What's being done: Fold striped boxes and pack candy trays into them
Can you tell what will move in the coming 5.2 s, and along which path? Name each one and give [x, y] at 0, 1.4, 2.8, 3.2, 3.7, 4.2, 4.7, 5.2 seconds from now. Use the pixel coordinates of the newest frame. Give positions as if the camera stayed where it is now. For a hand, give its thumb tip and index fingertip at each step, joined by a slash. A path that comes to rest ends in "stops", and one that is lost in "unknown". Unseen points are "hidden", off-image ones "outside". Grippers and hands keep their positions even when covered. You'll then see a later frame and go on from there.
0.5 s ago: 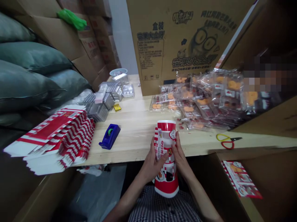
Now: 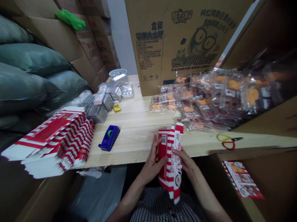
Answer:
red and white striped box: [170, 162] [161, 159] [161, 158] [162, 159] [161, 170] [157, 168] [158, 166] [157, 168]
left hand: [169, 160]/[159, 138] [159, 150]/[151, 136] [160, 149]/[158, 141] [159, 150]/[157, 143] [153, 162]/[155, 154] [147, 149]/[142, 140] [146, 147]/[145, 140] [147, 146]/[148, 142]
right hand: [171, 151]/[168, 144] [164, 150]/[167, 134] unknown

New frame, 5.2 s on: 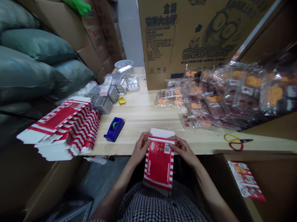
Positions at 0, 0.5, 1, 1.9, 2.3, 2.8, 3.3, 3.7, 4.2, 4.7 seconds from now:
red and white striped box: [160, 162] [159, 143] [161, 155] [158, 163] [160, 167] [158, 167] [159, 168] [160, 167] [161, 166] [160, 168]
left hand: [151, 139]/[152, 136] [151, 128]/[151, 126] [151, 133]/[151, 131] [149, 143]/[148, 141] [148, 142]/[149, 144] [148, 142]/[151, 136] [148, 142]/[152, 142] [151, 143]/[155, 139] [153, 139]/[155, 140] [158, 141]/[156, 143]
right hand: [170, 144]/[167, 138] [168, 130]/[167, 124] [171, 158]/[172, 137] [168, 143]/[165, 138] [168, 142]/[165, 140] [166, 142]/[165, 133] [166, 143]/[165, 143] [165, 142]/[163, 139] [166, 140]/[165, 139] [164, 140]/[161, 140]

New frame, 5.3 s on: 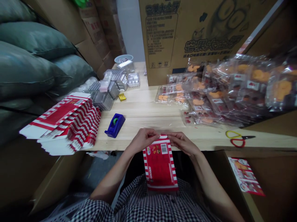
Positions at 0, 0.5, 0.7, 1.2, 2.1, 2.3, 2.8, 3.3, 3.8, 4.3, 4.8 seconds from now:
left hand: [160, 136]/[160, 139] [160, 136]/[156, 140] [161, 138]/[156, 141] [148, 144]/[154, 141] [145, 143]/[150, 142] [146, 142]/[150, 142] [147, 145]/[151, 143] [147, 146]/[150, 145] [149, 152]/[153, 144] [151, 148]/[154, 141] [153, 142]/[157, 136]
right hand: [168, 137]/[162, 134] [166, 138]/[160, 135] [166, 138]/[160, 136] [168, 140]/[163, 138] [165, 141]/[160, 140] [164, 140]/[160, 139] [165, 143]/[161, 141] [164, 145]/[160, 142] [167, 146]/[163, 144] [169, 145]/[164, 141] [168, 141]/[165, 140]

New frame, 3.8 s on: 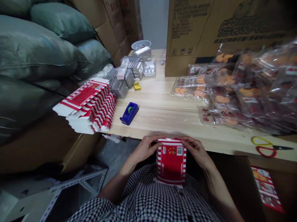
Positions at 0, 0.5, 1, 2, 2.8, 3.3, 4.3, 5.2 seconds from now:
red and white striped box: [171, 161] [170, 161] [168, 158] [165, 141] [165, 150] [163, 148] [173, 123] [176, 138]
left hand: [163, 143]/[167, 136] [164, 140]/[168, 133] [168, 135]/[172, 129] [161, 128]/[163, 120] [128, 120]/[123, 118] [122, 117]/[121, 121] [172, 122]/[159, 109] [169, 128]/[170, 123]
right hand: [181, 141]/[177, 138] [183, 140]/[178, 136] [184, 137]/[180, 135] [181, 134]/[177, 131] [181, 138]/[180, 134] [180, 140]/[178, 136] [184, 136]/[178, 129] [200, 122]/[199, 117]

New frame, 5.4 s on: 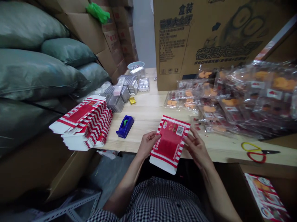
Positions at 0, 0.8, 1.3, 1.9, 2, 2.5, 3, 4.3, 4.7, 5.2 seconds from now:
red and white striped box: [169, 144] [167, 129] [168, 138] [165, 136] [166, 135] [170, 139] [173, 133] [177, 135] stops
clear wrapped candy tray: [177, 104] [177, 104] [177, 104] [177, 104] [177, 104] [162, 115] [167, 115] [152, 135] [162, 144] [153, 147]
left hand: [161, 136]/[164, 133] [160, 133]/[160, 128] [167, 153]/[173, 148] [172, 108]/[170, 102] [172, 110]/[170, 102] [152, 115]/[155, 116] [156, 110]/[158, 110] [146, 144]/[145, 138] [145, 159]/[140, 137] [137, 150]/[142, 145]
right hand: [184, 137]/[187, 125] [182, 140]/[182, 131] [172, 151]/[175, 132] [171, 153]/[167, 132] [172, 153]/[169, 132] [176, 151]/[172, 134] [176, 132]/[183, 116] [198, 144]/[184, 138] [174, 140]/[172, 136] [168, 160]/[167, 150]

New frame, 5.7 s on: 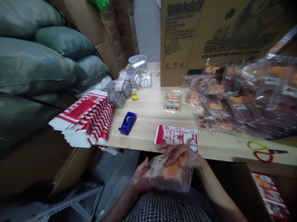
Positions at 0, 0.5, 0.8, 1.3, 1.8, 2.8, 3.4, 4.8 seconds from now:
red and white striped box: [176, 138] [175, 137] [175, 139] [174, 138] [170, 140] hidden [171, 134] [188, 141]
clear wrapped candy tray: [163, 172] [130, 136] [132, 137] [145, 144] [143, 145] [137, 129] [146, 137] [148, 135]
right hand: [180, 164]/[170, 162] [169, 148]/[165, 125] [173, 146]/[171, 120] [174, 150]/[173, 122] [174, 152]/[168, 124] unknown

